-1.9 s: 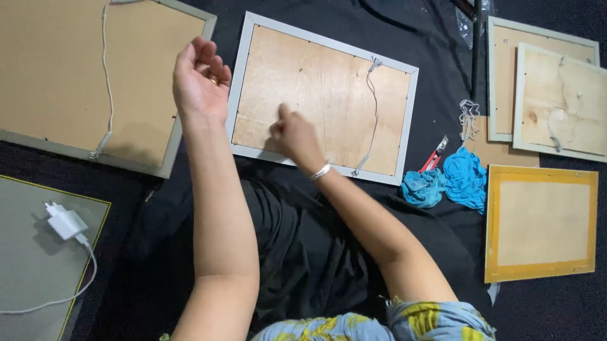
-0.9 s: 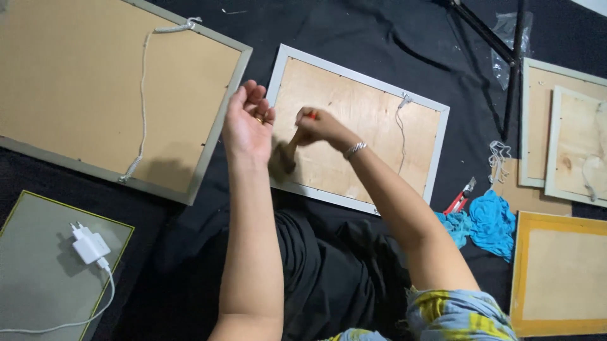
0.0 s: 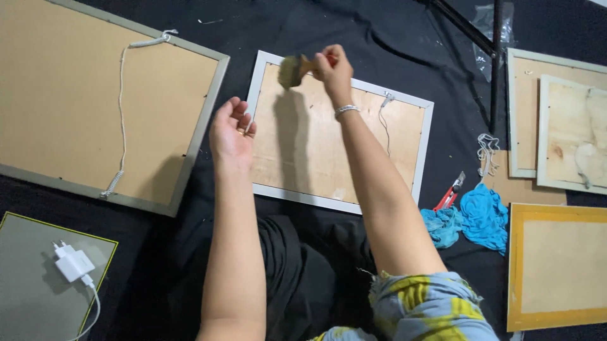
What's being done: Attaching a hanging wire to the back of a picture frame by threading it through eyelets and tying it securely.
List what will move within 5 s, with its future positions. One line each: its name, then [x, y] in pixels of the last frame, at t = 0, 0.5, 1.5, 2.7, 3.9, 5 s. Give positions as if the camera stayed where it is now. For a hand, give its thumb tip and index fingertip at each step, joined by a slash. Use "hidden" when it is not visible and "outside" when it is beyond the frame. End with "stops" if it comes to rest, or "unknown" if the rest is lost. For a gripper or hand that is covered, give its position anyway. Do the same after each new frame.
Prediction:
wooden paintbrush with red tip: [304, 67] [395, 85] [431, 108] [397, 205] [453, 183] [280, 122]
left hand: [228, 105]/[235, 101] [222, 102]/[231, 96] [223, 101]/[231, 95] [216, 100]/[226, 93] [208, 100]/[218, 92] [212, 100]/[221, 97]
right hand: [318, 55]/[322, 55] [412, 73]/[414, 75] [442, 100]/[446, 102] [403, 198]/[409, 198] [461, 169]/[466, 172] [303, 112]/[305, 110]

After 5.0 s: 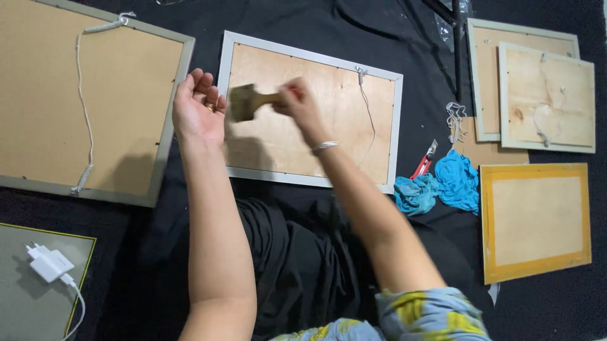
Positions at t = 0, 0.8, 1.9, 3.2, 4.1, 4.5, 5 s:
wooden paintbrush with red tip: [260, 99] [347, 77] [263, 32] [412, 72] [398, 193] [399, 196] [323, 201]
right hand: [282, 87]/[284, 86] [361, 68]/[363, 70] [287, 20]/[284, 24] [420, 69]/[422, 64] [398, 178]/[396, 177] [400, 178]/[400, 178] [314, 166]/[316, 161]

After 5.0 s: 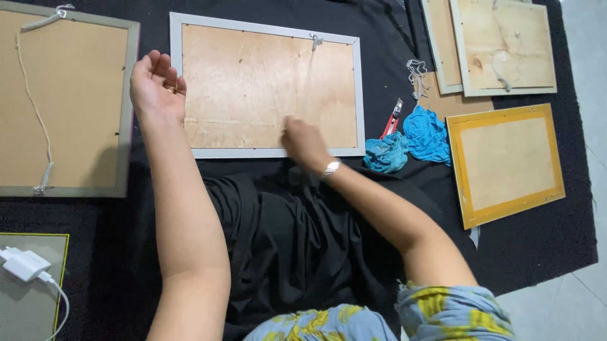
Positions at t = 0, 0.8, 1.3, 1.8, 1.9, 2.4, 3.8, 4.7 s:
wooden paintbrush with red tip: [298, 166] [359, 102] [394, 69] [365, 80] [370, 78] stops
white hanging cord: [306, 90] [306, 90] [306, 90] [306, 90] [306, 90] [322, 94] [309, 82] [301, 86]
left hand: [144, 61]/[155, 53] [136, 60]/[146, 53] [129, 58]/[136, 57] [189, 73]/[190, 73] [208, 81]/[206, 81] [305, 106]/[306, 104] [298, 136]/[296, 137] [297, 134]/[293, 135]
right hand: [289, 137]/[290, 131] [369, 90]/[369, 88] [392, 81]/[390, 74] [357, 100]/[359, 93] [350, 84]/[350, 77] [319, 103]/[316, 94] [313, 109]/[313, 114] [304, 135]/[308, 135]

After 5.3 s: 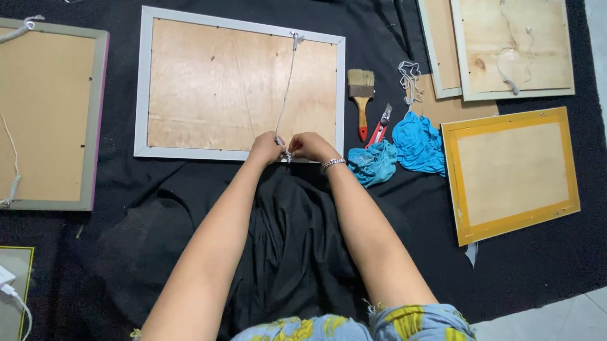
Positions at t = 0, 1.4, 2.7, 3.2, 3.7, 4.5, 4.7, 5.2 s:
left hand: [285, 150]/[282, 148] [286, 139]/[282, 140] [284, 135]/[280, 139] stops
right hand: [294, 157]/[292, 152] [295, 152]/[295, 149] [294, 150]/[297, 147] [288, 146]/[294, 145] [291, 137]/[299, 142] [292, 142]/[296, 141] [288, 152]/[291, 144] [290, 137]/[298, 143]

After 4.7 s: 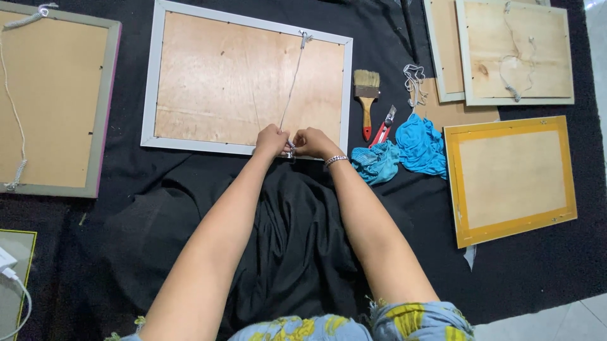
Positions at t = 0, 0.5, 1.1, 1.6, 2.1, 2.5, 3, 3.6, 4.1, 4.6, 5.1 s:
right hand: [293, 153]/[296, 146] [296, 138]/[303, 145] [297, 148]/[300, 144] [293, 146]/[301, 144] [297, 138]/[298, 144] [299, 151]/[298, 144] [296, 150]/[298, 146] [293, 134]/[300, 144] [297, 136]/[303, 136] [304, 147]/[313, 150] [306, 140]/[304, 137]

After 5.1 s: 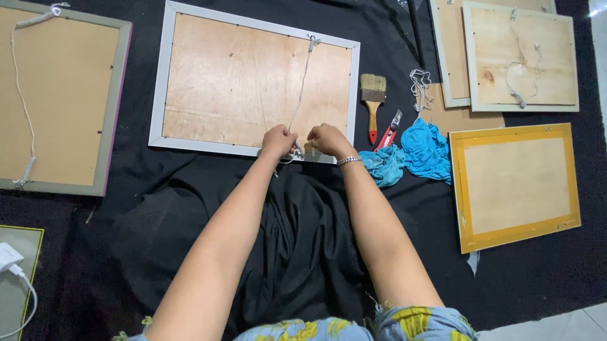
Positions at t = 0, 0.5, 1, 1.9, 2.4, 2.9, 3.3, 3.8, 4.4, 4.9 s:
right hand: [310, 144]/[308, 141] [302, 147]/[305, 142] [299, 140]/[306, 149] [306, 127]/[305, 131] [309, 142]/[305, 143] [300, 151]/[300, 149] [296, 154]/[299, 147] [298, 139]/[301, 146] [298, 155]/[297, 147] [299, 151]/[300, 147]

